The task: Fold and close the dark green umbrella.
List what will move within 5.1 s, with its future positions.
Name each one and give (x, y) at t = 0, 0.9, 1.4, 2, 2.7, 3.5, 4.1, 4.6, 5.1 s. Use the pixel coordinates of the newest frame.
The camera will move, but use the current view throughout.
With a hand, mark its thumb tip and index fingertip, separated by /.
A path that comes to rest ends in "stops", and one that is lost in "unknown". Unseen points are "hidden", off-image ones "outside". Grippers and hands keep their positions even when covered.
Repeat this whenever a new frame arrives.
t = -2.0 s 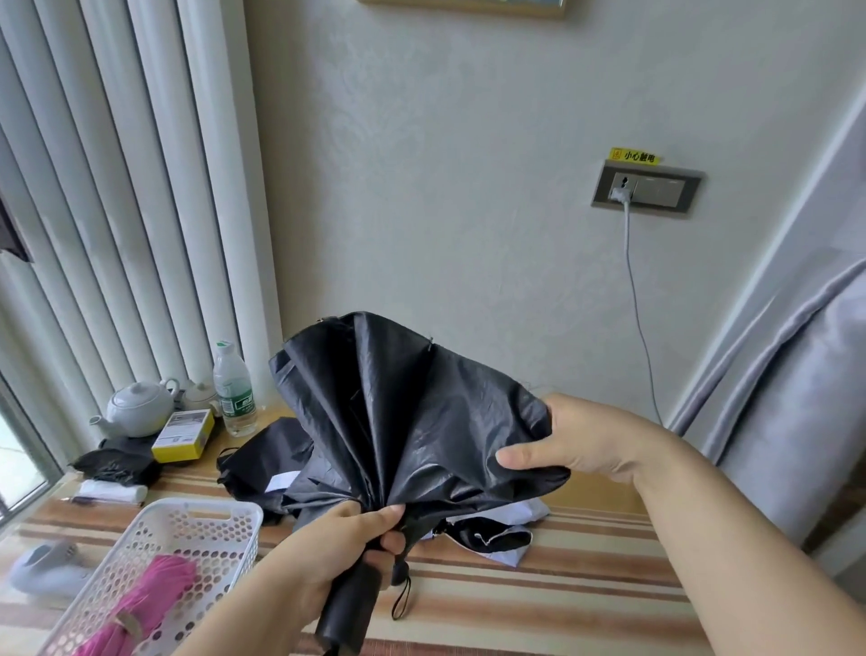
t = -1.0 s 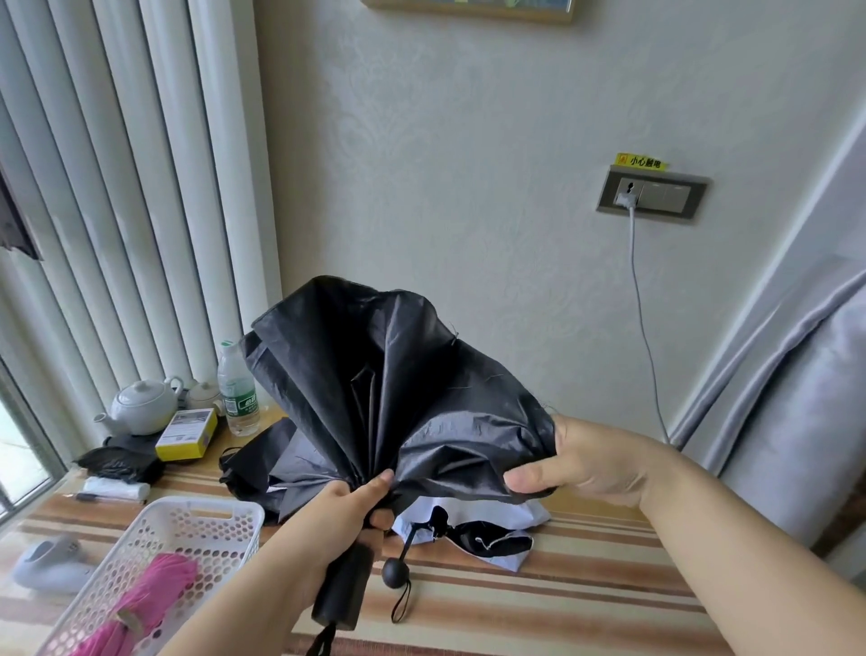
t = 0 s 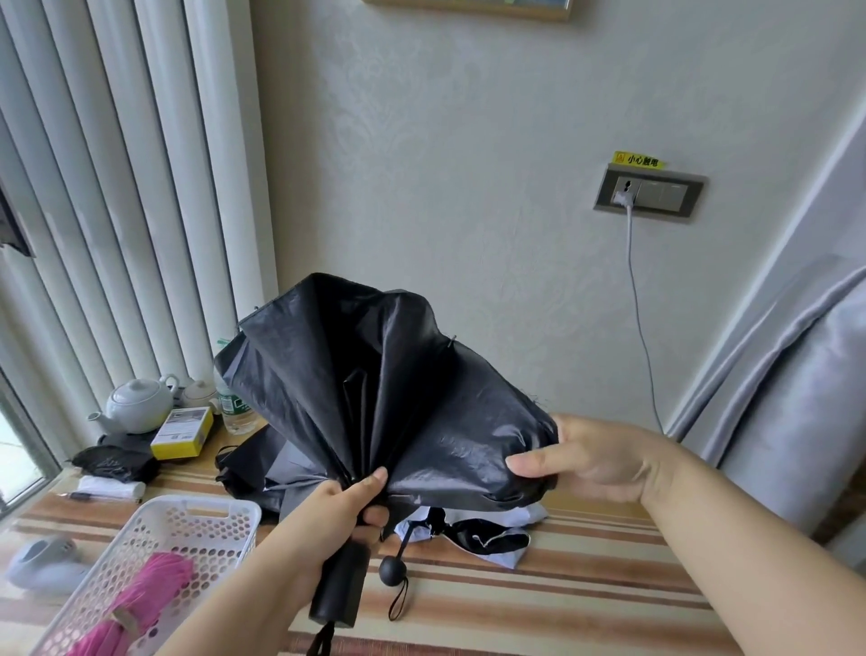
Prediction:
dark green folding umbrella with black lining: (376, 413) (367, 408) (378, 403) (394, 415) (436, 429) (437, 417) (413, 425) (411, 429) (404, 433)
left hand: (389, 473)/(379, 500) (380, 467)/(364, 493) (398, 462)/(388, 493) (412, 480)/(404, 516) (423, 472)/(453, 508) (443, 470)/(444, 498) (402, 474)/(389, 510) (398, 472)/(376, 508) (380, 469)/(358, 510)
right hand: (500, 470)/(469, 458) (560, 362)/(584, 401) (519, 415)/(499, 400) (399, 458)/(446, 436) (421, 469)/(442, 441) (451, 450)/(465, 436) (524, 385)/(516, 407) (507, 430)/(490, 428) (517, 578)/(500, 545)

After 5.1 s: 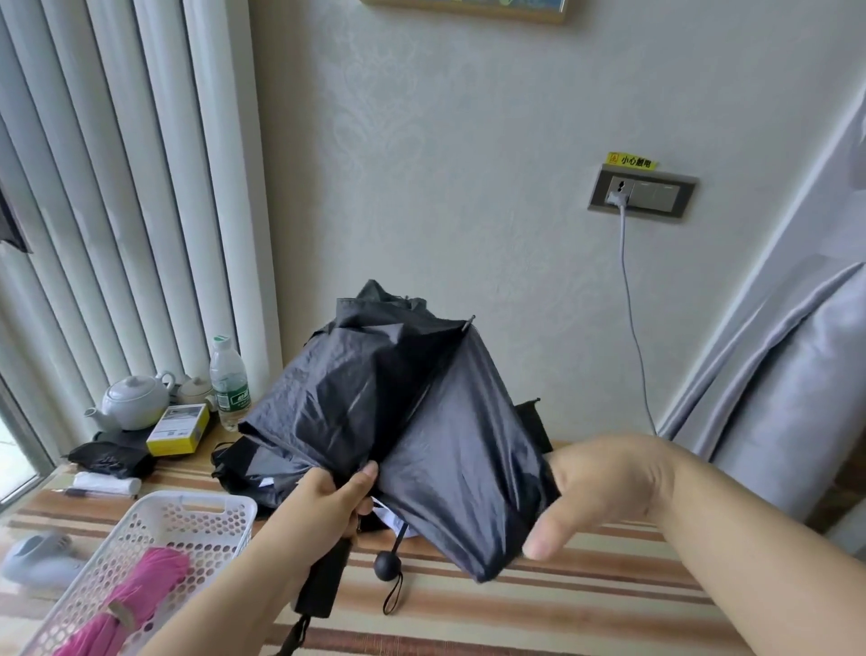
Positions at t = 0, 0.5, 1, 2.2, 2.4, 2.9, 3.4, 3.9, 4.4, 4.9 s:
dark green folding umbrella with black lining: (399, 426) (412, 424) (392, 417) (395, 415) (398, 417) (411, 415) (406, 422) (379, 398) (386, 400) (379, 390)
left hand: (376, 462)/(353, 502) (381, 463)/(362, 505) (370, 452)/(348, 484) (411, 486)/(386, 522) (422, 494)/(407, 523) (434, 497)/(445, 518) (419, 476)/(407, 516) (375, 434)/(356, 484) (371, 447)/(352, 477) (370, 442)/(358, 480)
right hand: (508, 564)/(493, 535) (528, 562)/(500, 540) (547, 435)/(551, 437) (378, 434)/(418, 426) (393, 449)/(413, 440) (408, 454)/(425, 428) (469, 364)/(484, 351) (504, 445)/(503, 429) (504, 489)/(476, 457) (555, 464)/(523, 416)

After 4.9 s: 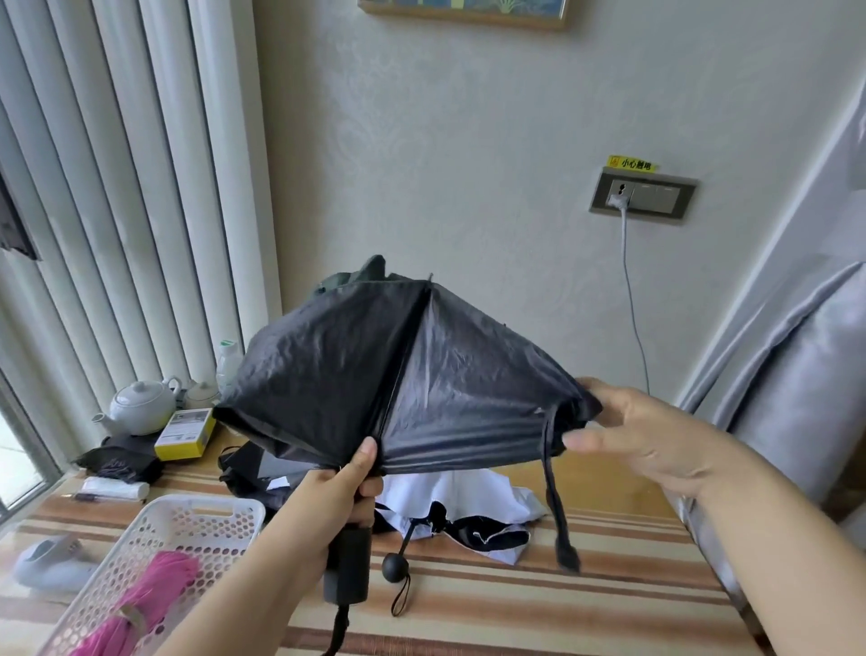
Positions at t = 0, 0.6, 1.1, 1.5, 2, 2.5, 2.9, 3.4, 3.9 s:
dark green folding umbrella with black lining: (388, 392) (431, 444) (443, 446) (445, 452) (416, 421) (402, 425) (402, 423) (394, 410) (401, 417)
left hand: (379, 444)/(368, 481) (400, 495)/(392, 517) (418, 506)/(411, 530) (434, 518)/(423, 546) (425, 470)/(429, 503) (402, 457)/(414, 490) (407, 457)/(411, 489) (402, 447)/(401, 479) (405, 459)/(404, 488)
right hand: (563, 462)/(530, 416) (491, 332)/(506, 354) (532, 397)/(533, 411) (511, 328)/(476, 368) (508, 462)/(485, 496) (455, 439)/(474, 405) (516, 413)/(519, 381) (510, 440)/(505, 439) (531, 451)/(515, 414)

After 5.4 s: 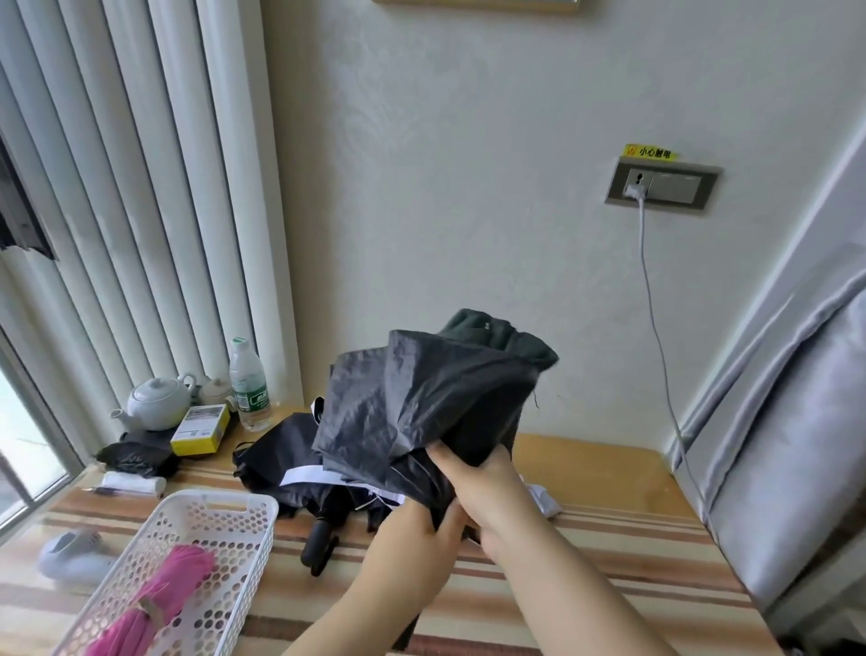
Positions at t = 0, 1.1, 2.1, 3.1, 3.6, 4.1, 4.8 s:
dark green folding umbrella with black lining: (433, 419) (460, 433) (451, 453) (466, 481) (453, 500) (452, 503) (438, 511)
left hand: (458, 491)/(441, 525) (453, 485)/(446, 518) (432, 480)/(453, 531) (447, 378)/(461, 365) (442, 390)/(438, 387) (455, 413)/(459, 410) (446, 396)/(449, 403)
right hand: (420, 433)/(452, 437) (515, 368)/(535, 365) (484, 431)/(501, 470) (455, 455)/(469, 426) (451, 466)/(510, 353) (449, 485)/(491, 373) (441, 470)/(492, 366)

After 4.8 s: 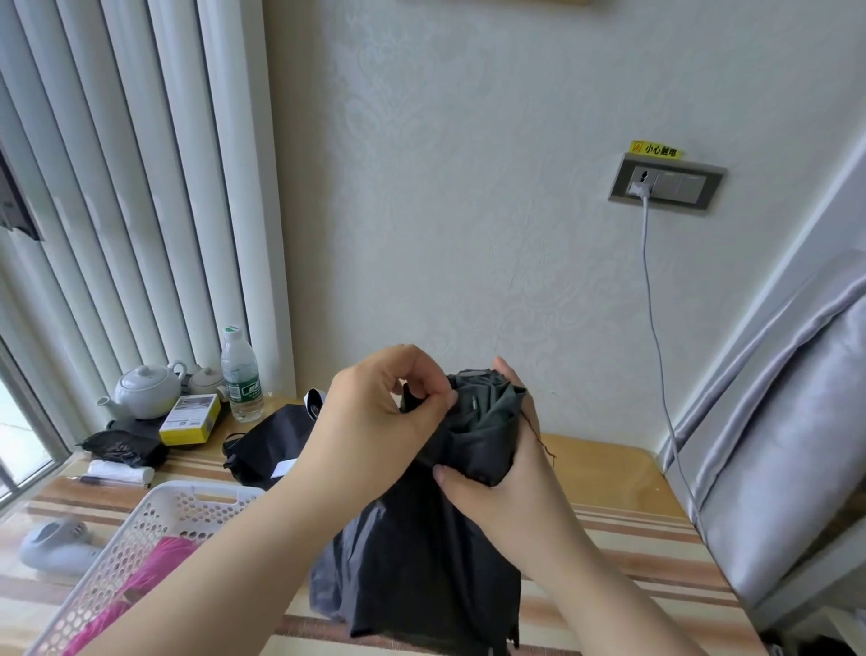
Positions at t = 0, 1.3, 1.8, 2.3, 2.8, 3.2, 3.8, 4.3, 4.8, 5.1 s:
dark green folding umbrella with black lining: (436, 511) (453, 494) (462, 494) (454, 506) (446, 499) (462, 502) stops
left hand: (447, 393)/(450, 401) (439, 374)/(420, 394) (458, 390)/(446, 366) (487, 409)/(481, 407) (428, 413)/(407, 430) (486, 403)/(501, 379) (471, 406)/(456, 415) (476, 408)/(449, 407) (491, 412)/(482, 428) (500, 422)/(483, 438)
right hand: (439, 469)/(493, 364) (463, 446)/(528, 349) (470, 448)/(528, 359) (452, 452)/(510, 358) (455, 457)/(522, 354) (447, 459)/(512, 349) (464, 461)/(510, 354) (466, 460)/(516, 351) (458, 452)/(525, 349) (453, 456)/(527, 352)

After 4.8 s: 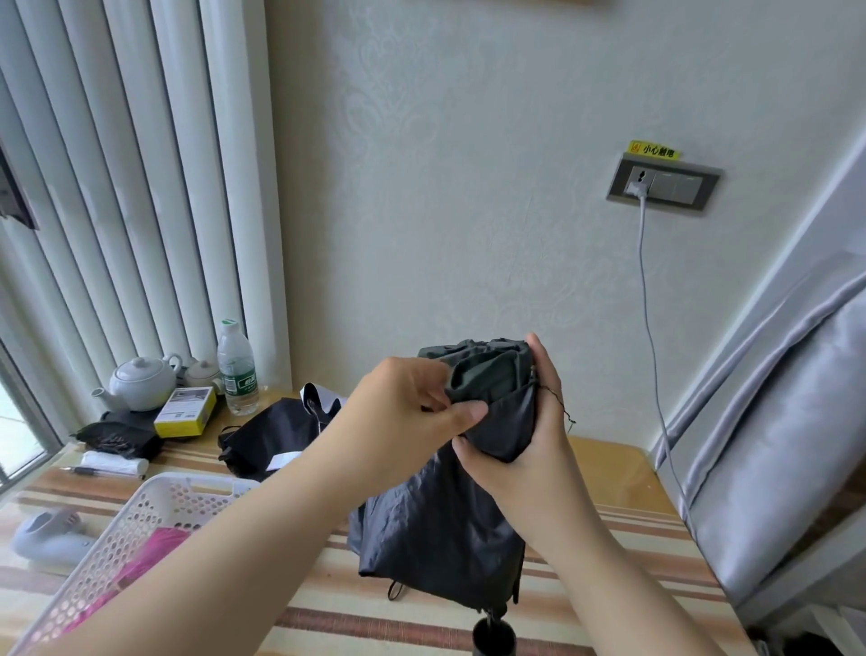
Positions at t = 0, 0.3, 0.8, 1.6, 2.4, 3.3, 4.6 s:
left hand: (489, 404)/(479, 420) (497, 414)/(480, 430) (451, 404)/(469, 416) (475, 402)/(444, 418) (498, 421)/(479, 409) (454, 410)/(472, 386) (463, 377)/(460, 375)
right hand: (455, 443)/(523, 343) (450, 447)/(524, 346) (445, 475)/(541, 344) (448, 463)/(540, 334) (453, 450)/(531, 347) (459, 417)/(534, 323) (465, 441)/(530, 328)

